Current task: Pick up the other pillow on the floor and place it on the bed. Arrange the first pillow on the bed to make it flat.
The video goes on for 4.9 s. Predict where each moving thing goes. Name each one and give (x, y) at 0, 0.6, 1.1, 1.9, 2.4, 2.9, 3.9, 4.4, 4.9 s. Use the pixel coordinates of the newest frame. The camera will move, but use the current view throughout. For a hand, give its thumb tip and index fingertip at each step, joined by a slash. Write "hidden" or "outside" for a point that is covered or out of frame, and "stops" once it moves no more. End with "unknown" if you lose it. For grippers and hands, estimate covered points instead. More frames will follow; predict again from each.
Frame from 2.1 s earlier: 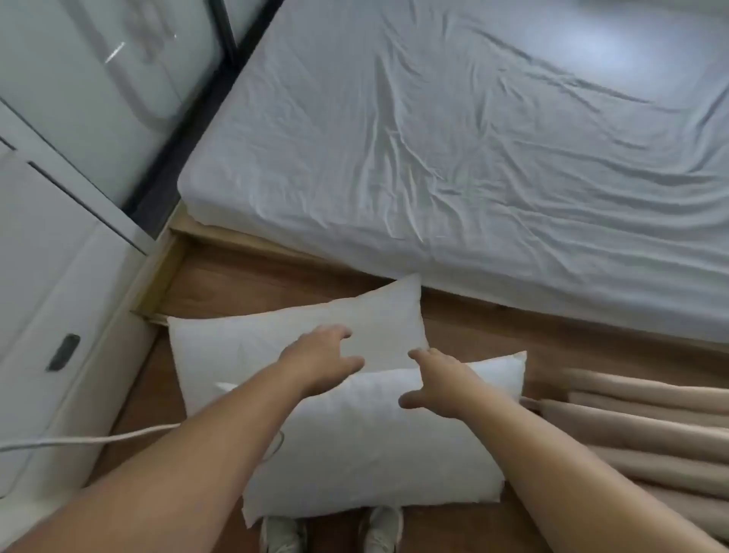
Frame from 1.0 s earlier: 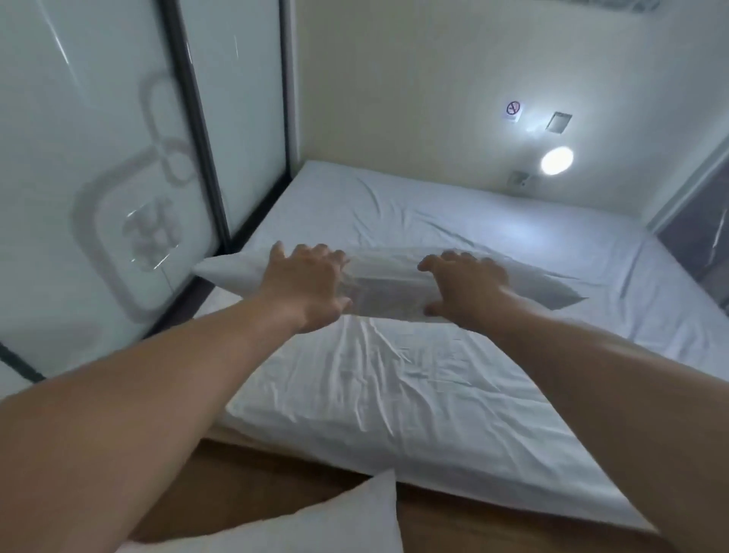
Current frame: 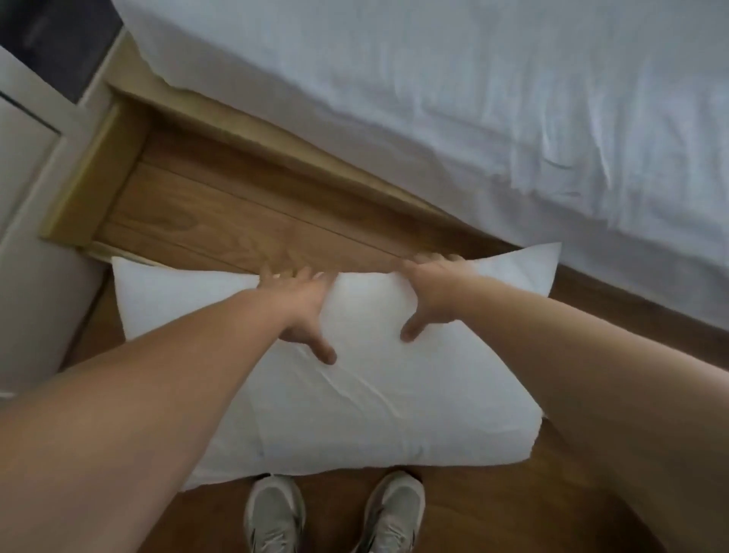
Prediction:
white pillow: (347, 371) (420, 322) hidden outside outside outside outside outside outside
left hand: (336, 360)/(334, 267) (361, 300)/(362, 253) unknown
right hand: (399, 340)/(395, 272) (530, 334)/(535, 284) unknown

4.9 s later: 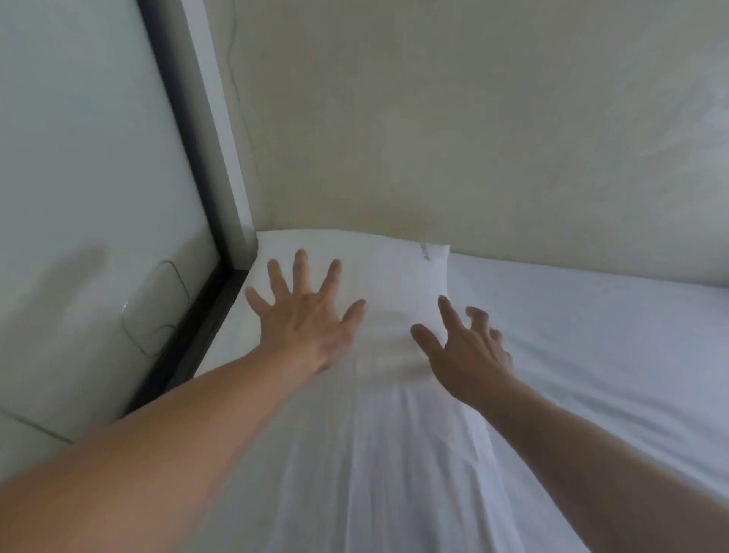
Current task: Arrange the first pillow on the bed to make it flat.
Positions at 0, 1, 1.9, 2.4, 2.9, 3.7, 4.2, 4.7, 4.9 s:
white pillow: (359, 393) (355, 350) (361, 326) (358, 354) (349, 388) (317, 401) (321, 404) (334, 435) (352, 511)
left hand: (360, 297)/(336, 259) (366, 321)/(354, 312) (360, 276)/(342, 252) (359, 291)/(345, 268) (336, 383)/(321, 350) (226, 378)/(204, 360) (244, 394)/(226, 359) (235, 514)/(202, 458) outside
right hand: (418, 324)/(443, 295) (391, 337)/(406, 309) (374, 287)/(389, 267) (380, 305)/(387, 282) (367, 367)/(373, 334) (444, 409)/(493, 389) (475, 447)/(507, 417) outside/(528, 508) outside/(564, 538)

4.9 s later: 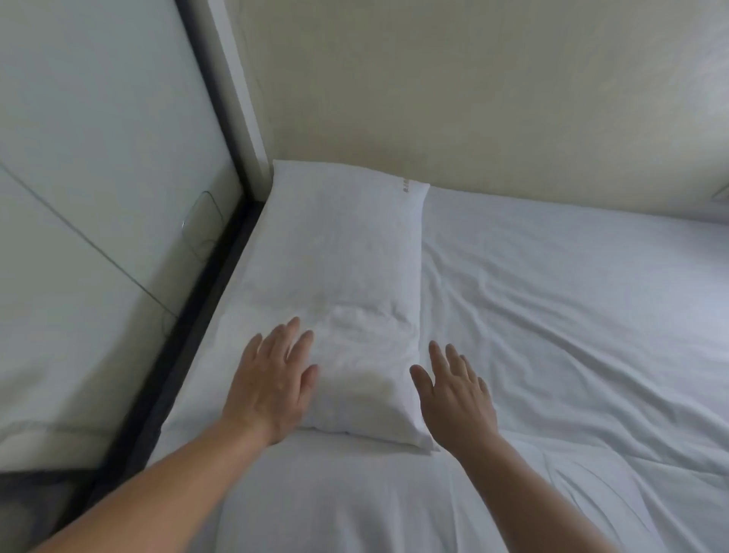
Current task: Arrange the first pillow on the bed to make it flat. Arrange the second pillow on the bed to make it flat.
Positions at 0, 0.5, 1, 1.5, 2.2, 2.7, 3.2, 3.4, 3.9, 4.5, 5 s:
white pillow: (404, 507) (429, 541) (436, 543) (362, 496) outside (324, 536) (236, 550) outside outside (296, 551) outside
left hand: (314, 364)/(306, 336) (415, 537)/(402, 483) outside outside outside outside outside outside outside outside outside
right hand: (417, 367)/(435, 339) (445, 483)/(456, 460) outside outside outside outside outside outside outside outside outside

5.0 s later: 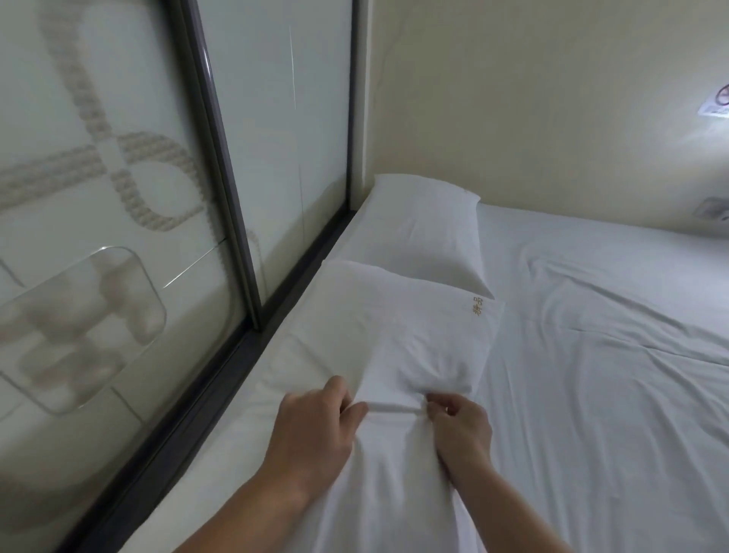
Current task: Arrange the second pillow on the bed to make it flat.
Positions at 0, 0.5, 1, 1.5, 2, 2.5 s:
white pillow: (364, 410) (375, 417) (373, 408) (355, 412) (368, 431) (340, 479)
left hand: (363, 398)/(339, 420) (343, 399)/(327, 362) (317, 387)/(270, 386) (348, 370)/(324, 337) (365, 438)/(345, 390) (361, 475)/(344, 420)
right hand: (432, 405)/(427, 400) (450, 402)/(473, 389) (431, 363)/(464, 348) (388, 378)/(402, 346) (454, 442)/(473, 424) (387, 468)/(401, 424)

